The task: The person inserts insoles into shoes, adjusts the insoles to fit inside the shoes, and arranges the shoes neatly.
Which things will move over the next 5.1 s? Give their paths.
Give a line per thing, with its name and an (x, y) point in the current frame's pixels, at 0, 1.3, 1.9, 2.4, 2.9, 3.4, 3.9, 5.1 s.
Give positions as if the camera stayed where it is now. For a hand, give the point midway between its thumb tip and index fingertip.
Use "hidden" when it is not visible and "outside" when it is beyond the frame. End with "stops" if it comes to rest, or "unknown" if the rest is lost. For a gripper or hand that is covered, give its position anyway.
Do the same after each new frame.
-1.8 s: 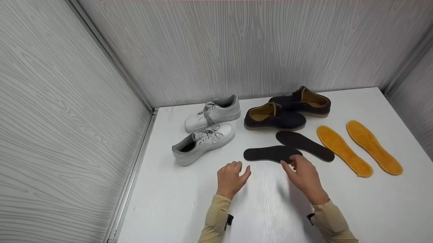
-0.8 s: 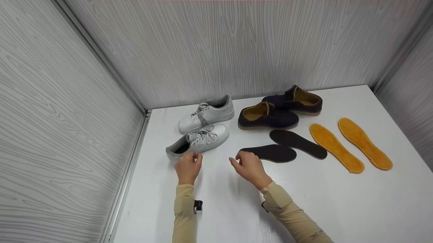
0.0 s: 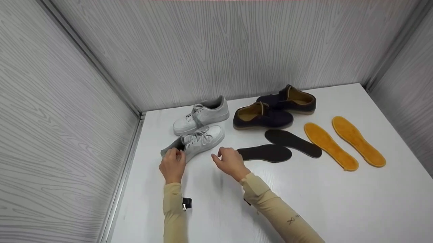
white sneaker: (193, 144) (195, 147) (200, 150) (204, 149) (209, 148) (214, 147) (216, 151) (219, 171)
left hand: (177, 150) (166, 156) (175, 164) (185, 168) (195, 168) (198, 163) (202, 159) (204, 178)
right hand: (213, 153) (202, 154) (198, 157) (205, 153) (214, 150) (220, 149) (222, 153) (227, 172)

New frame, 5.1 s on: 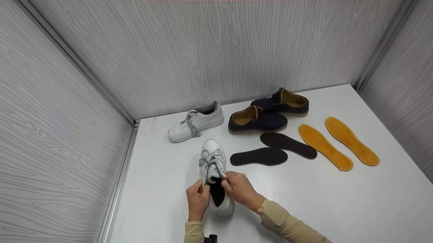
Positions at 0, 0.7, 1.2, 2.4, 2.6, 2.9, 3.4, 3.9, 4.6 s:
left hand: (201, 185) (206, 188) (207, 185) (213, 171) (213, 170) (212, 169) stops
right hand: (223, 178) (226, 183) (228, 181) (219, 167) (218, 166) (217, 165) (217, 162) (218, 157) (218, 159)

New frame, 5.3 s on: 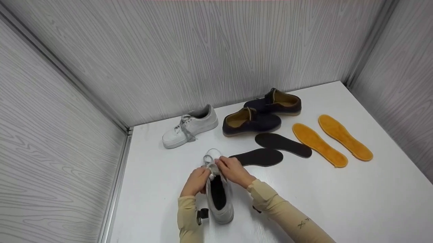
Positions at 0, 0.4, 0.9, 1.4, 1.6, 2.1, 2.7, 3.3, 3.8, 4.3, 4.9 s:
black insole: (255, 157) (255, 157) (254, 158) (255, 160) (257, 160) (260, 153) (250, 150) (239, 157) (235, 164) (231, 168) (238, 172)
left hand: (207, 171) (206, 171) (206, 172) (206, 172) (208, 173) (208, 168) (210, 152) (217, 162) (224, 175) (224, 177) (234, 182)
right hand: (215, 160) (236, 154) (247, 154) (251, 155) (252, 155) (254, 149) (244, 147) (237, 152) (235, 156) (231, 153) (230, 148)

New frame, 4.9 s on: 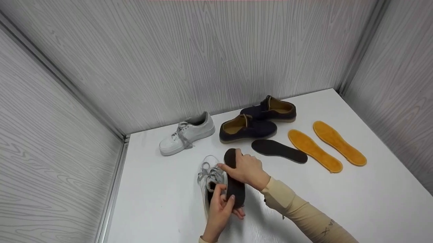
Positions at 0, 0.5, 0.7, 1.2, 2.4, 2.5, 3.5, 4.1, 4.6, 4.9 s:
black insole: (235, 178) (236, 176) (236, 176) (238, 175) (240, 185) (239, 187) (227, 220) (222, 221) (221, 216) (220, 214)
left hand: (231, 189) (236, 192) (239, 193) (213, 181) (203, 182) stops
right hand: (226, 155) (227, 153) (227, 153) (226, 153) (227, 163) (226, 165) (215, 205) (213, 211) (212, 207) (212, 203)

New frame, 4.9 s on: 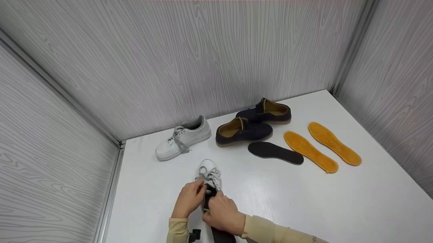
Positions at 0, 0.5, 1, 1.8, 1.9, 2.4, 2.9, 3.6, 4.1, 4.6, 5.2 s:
black insole: (218, 218) (221, 218) (218, 213) (217, 207) (216, 206) (216, 203) (214, 199) (213, 197) (213, 195) (212, 191) (211, 192)

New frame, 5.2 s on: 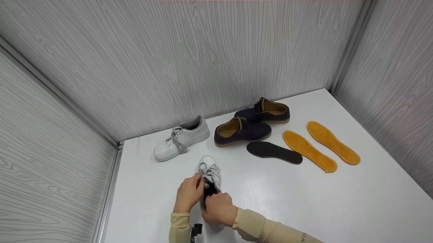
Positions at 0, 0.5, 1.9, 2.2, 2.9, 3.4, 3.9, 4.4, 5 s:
right hand: (207, 205) (210, 209) (212, 209) (215, 210) (212, 207) (209, 203) (209, 201) (210, 203) (209, 196)

